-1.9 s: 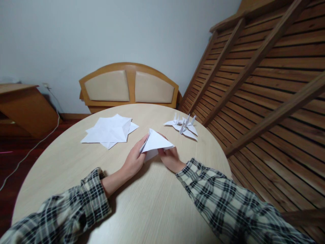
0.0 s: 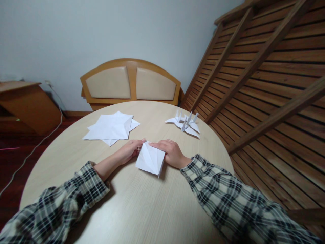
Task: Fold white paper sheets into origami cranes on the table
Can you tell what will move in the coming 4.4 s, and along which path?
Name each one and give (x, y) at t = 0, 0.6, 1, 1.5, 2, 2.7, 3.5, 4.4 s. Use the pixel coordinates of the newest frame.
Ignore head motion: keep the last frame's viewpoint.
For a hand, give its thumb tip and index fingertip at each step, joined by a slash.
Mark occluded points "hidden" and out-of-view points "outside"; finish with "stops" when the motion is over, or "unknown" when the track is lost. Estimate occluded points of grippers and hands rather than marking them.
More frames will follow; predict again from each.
left hand: (148, 141)/(147, 146) (148, 143)/(146, 147) (147, 143)/(146, 147) (148, 144)/(146, 147) (149, 143)/(148, 147) (148, 145)/(148, 149) (148, 145)/(147, 147) (146, 141)/(140, 149)

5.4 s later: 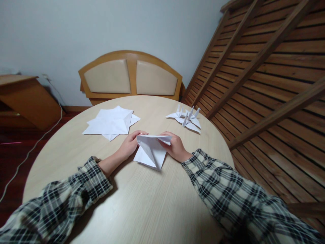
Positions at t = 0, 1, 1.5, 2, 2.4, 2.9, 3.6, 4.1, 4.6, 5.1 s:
folded white origami paper: (152, 150) (158, 151) (159, 150) (159, 149) (157, 144) (155, 150) (151, 156) stops
left hand: (145, 137)/(147, 137) (150, 142)/(150, 141) (149, 140)/(152, 135) (150, 141)/(151, 132) (147, 136)/(150, 135) (147, 138)/(148, 139) (147, 134)/(144, 145) (146, 134)/(144, 142) stops
right hand: (159, 141)/(155, 139) (159, 140)/(158, 141) (160, 137)/(160, 139) (158, 138)/(158, 137) (162, 139)/(159, 135) (159, 139)/(155, 138) (159, 147)/(150, 144) stops

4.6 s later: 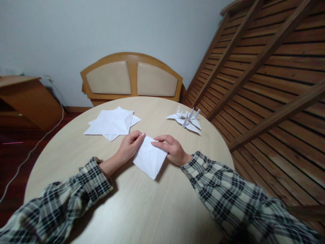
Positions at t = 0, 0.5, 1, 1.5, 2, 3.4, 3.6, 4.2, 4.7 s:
folded white origami paper: (150, 157) (151, 157) (150, 154) (151, 153) (152, 156) (151, 154) (150, 154) (152, 155) (145, 150)
left hand: (145, 135)/(141, 142) (145, 136)/(143, 141) (143, 134)/(141, 142) (144, 136)/(141, 143) (145, 137)/(146, 138) (146, 137)/(144, 138) (145, 137)/(144, 138) (146, 137)/(141, 146) (140, 133)/(138, 140)

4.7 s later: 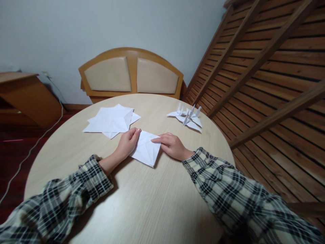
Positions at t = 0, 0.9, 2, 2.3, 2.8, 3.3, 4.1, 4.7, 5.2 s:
folded white origami paper: (146, 148) (150, 137) (149, 131) (148, 133) (148, 130) (149, 130) (151, 132) stops
left hand: (140, 131)/(138, 138) (142, 131)/(141, 136) (142, 132)/(138, 131) (142, 132)/(139, 129) (145, 132)/(142, 129) (148, 138)/(146, 132) (148, 135)/(147, 138) (148, 136)/(148, 140) (152, 144)/(149, 145)
right hand: (161, 143)/(151, 141) (166, 136)/(158, 134) (166, 130)/(162, 123) (162, 137)/(157, 127) (164, 138)/(156, 135) (163, 138)/(156, 132) (160, 137)/(157, 136) (160, 134)/(163, 134) (159, 135)/(164, 137)

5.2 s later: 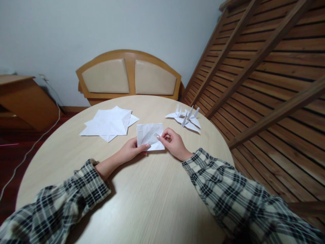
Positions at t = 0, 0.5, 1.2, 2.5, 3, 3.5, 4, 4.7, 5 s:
folded white origami paper: (150, 136) (150, 137) (148, 133) (148, 140) (155, 134) (157, 137) stops
left hand: (151, 146)/(148, 147) (150, 145)/(148, 149) (149, 141)/(148, 146) (150, 147)/(151, 139) (152, 155)/(150, 154) (144, 139)/(144, 134) (144, 143)/(147, 138) (145, 144)/(148, 141) (146, 145)/(149, 143)
right hand: (158, 137)/(162, 139) (159, 136)/(161, 135) (157, 137)/(158, 131) (155, 138)/(155, 141) (159, 133)/(155, 131) (159, 133)/(157, 135) stops

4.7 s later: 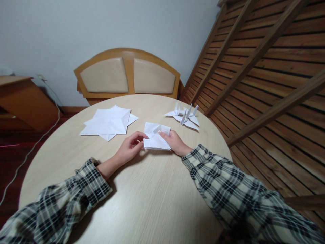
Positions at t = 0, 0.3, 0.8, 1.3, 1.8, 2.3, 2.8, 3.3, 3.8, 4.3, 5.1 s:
folded white origami paper: (157, 136) (156, 137) (155, 140) (154, 141) (151, 141) (152, 143) (150, 148) (149, 148) (147, 143) (143, 138) (147, 149)
left hand: (144, 142)/(147, 140) (145, 144)/(148, 142) (147, 150)/(152, 146) (150, 147)/(150, 147) (148, 140)/(142, 124) (148, 141)/(148, 142) (149, 144)/(147, 148) (149, 143)/(146, 148) (146, 137)/(142, 144) (141, 132)/(140, 136) (149, 143)/(144, 146)
right hand: (158, 132)/(156, 135) (157, 133)/(155, 136) (156, 135)/(154, 137) (155, 137)/(152, 138) (153, 140)/(149, 138) (152, 142)/(153, 145) (150, 145)/(153, 150) (149, 150)/(149, 148) (148, 153)/(146, 145) (148, 153)/(146, 147) (152, 139)/(150, 139)

